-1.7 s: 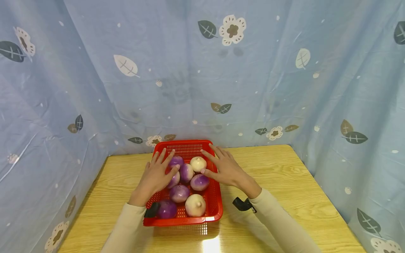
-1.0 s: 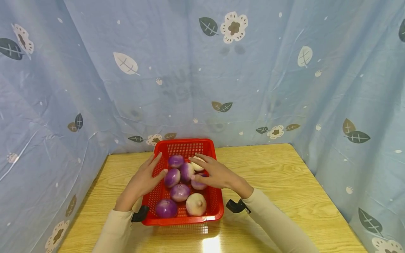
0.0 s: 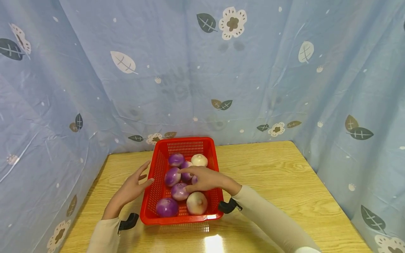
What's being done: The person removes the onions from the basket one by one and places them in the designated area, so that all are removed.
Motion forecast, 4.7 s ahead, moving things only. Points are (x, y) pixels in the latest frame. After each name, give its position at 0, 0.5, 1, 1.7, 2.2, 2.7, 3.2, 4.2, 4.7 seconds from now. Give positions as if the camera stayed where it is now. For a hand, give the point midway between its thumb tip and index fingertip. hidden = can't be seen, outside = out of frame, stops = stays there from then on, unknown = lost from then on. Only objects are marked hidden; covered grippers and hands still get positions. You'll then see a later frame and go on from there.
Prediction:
purple and white onion: (180, 192) (180, 192) (179, 193) (179, 193) (177, 189) (184, 184) (197, 175) (223, 158) (230, 156)
left hand: (152, 171) (151, 177) (151, 179) stops
right hand: (181, 183) (177, 188) (175, 193) (174, 195) (173, 191) (180, 185) (194, 174) (223, 156) (229, 154)

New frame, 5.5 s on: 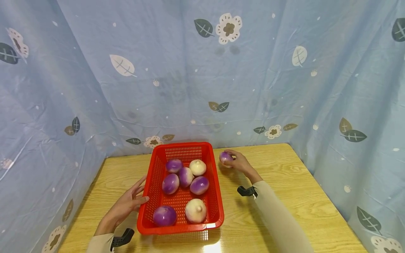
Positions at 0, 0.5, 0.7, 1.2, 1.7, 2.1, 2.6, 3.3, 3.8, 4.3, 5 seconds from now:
right hand: (225, 157) (225, 157) (225, 157) (230, 151) (220, 152) (208, 163) (195, 179) (187, 201) (185, 210) (191, 217) (188, 211)

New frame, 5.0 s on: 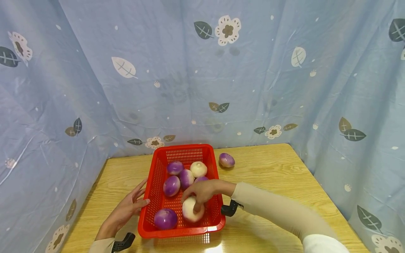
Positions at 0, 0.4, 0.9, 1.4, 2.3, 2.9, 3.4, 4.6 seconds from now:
large white onion with purple base: (193, 209) (189, 206) (189, 197) (195, 188) (220, 170) (232, 161) (238, 159) (244, 162)
right hand: (189, 210) (187, 207) (188, 198) (195, 186) (221, 167) (234, 158) (242, 154) (246, 157)

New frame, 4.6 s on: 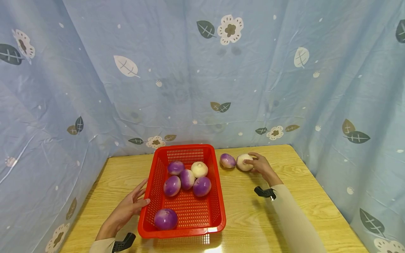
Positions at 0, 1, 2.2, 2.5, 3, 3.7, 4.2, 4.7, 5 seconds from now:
right hand: (248, 157) (252, 152) (229, 155) (220, 157) (205, 168) (189, 182) (176, 196) (167, 208) (163, 214)

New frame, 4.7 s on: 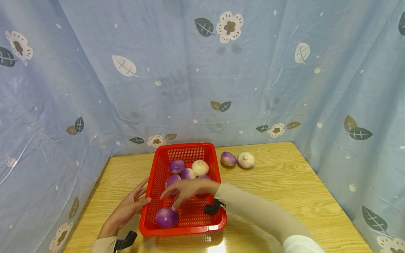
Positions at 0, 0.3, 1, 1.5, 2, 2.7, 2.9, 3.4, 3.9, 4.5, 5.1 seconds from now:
large deep purple onion: (167, 218) (167, 218) (167, 218) (167, 217) (167, 208) (182, 188) (187, 184) (205, 172) (224, 165) (242, 157) (258, 155)
right hand: (167, 207) (164, 213) (162, 220) (163, 219) (165, 208) (181, 187) (186, 183) (206, 172) (226, 165) (245, 156) (261, 152)

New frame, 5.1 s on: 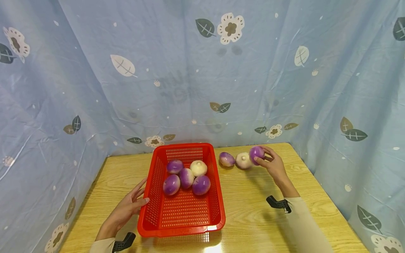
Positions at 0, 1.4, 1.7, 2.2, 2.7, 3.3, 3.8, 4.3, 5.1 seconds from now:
right hand: (259, 152) (262, 157) (262, 158) (267, 157) (268, 152) (253, 147) (235, 150) (216, 159) (195, 170)

